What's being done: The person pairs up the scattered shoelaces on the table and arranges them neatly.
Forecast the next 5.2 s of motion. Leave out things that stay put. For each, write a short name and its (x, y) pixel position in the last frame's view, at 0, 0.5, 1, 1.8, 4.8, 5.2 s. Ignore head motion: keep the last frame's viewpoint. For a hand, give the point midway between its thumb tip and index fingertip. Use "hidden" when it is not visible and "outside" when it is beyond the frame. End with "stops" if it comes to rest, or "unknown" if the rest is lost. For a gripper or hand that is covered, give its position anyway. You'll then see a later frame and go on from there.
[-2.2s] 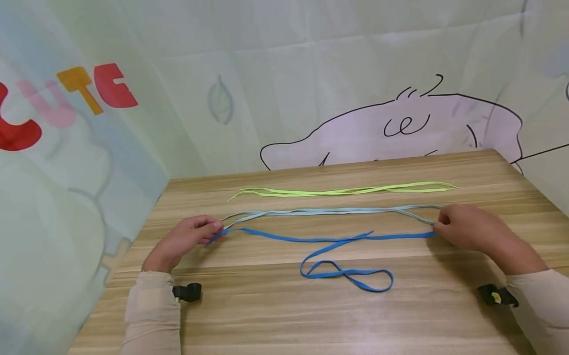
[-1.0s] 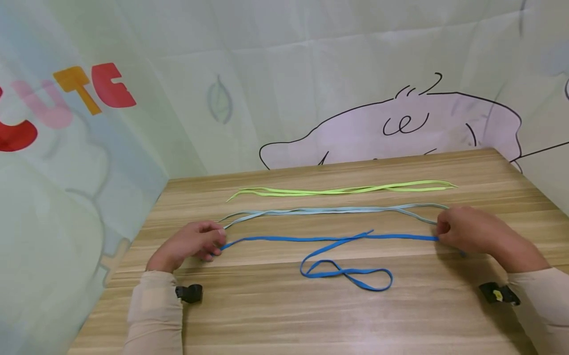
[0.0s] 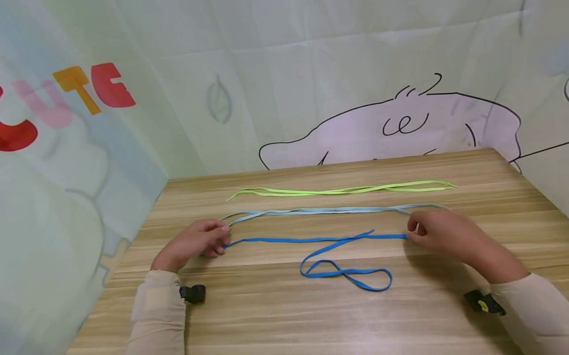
blue shoelace: (351, 279) (351, 279) (351, 279) (353, 285) hidden (408, 234)
left hand: (221, 231) (228, 230) (238, 233) (241, 234) (244, 233) (254, 229)
right hand: (396, 233) (378, 248) (367, 268) (374, 284) unknown

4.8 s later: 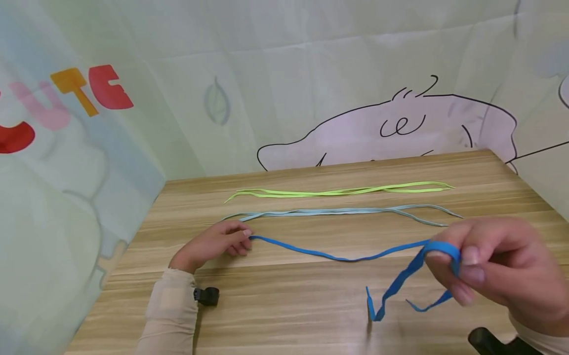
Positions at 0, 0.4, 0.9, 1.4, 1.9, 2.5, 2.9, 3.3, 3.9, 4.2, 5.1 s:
blue shoelace: hidden (404, 235) (363, 228) (349, 226) (352, 224) (350, 219) (351, 208) (349, 209) (348, 202) (345, 201) (340, 197)
left hand: (242, 234) (252, 230) (279, 232) (313, 248) (320, 258) (317, 263) (295, 236) (284, 228) (289, 225) (288, 220) (267, 207)

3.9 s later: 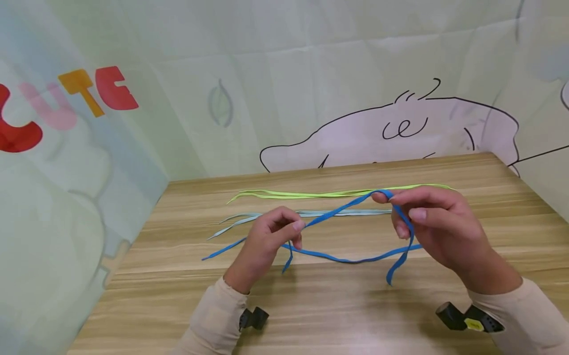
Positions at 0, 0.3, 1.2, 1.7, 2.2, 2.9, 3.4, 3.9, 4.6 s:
blue shoelace: (351, 203) (348, 202) (343, 198) (339, 200) (338, 199) (336, 200) (334, 203) (332, 206) (328, 210)
left hand: (292, 226) (291, 221) (270, 208) (265, 207) (263, 207) (256, 206) (253, 206) (249, 211) (237, 210)
right hand: (389, 206) (387, 203) (388, 197) (383, 196) (380, 190) (384, 191) (388, 197) (390, 200) (396, 201)

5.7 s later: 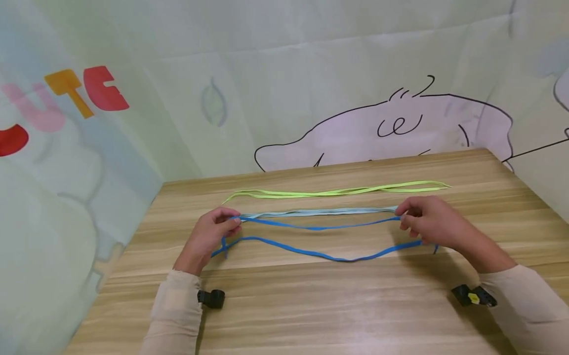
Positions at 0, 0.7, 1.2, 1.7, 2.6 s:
blue shoelace: (324, 228) (323, 236) (324, 236) (323, 240) (321, 240)
left hand: (230, 217) (229, 218) (230, 224) (229, 230) (225, 247)
right hand: (386, 218) (386, 226) (389, 231) (393, 235) (388, 243)

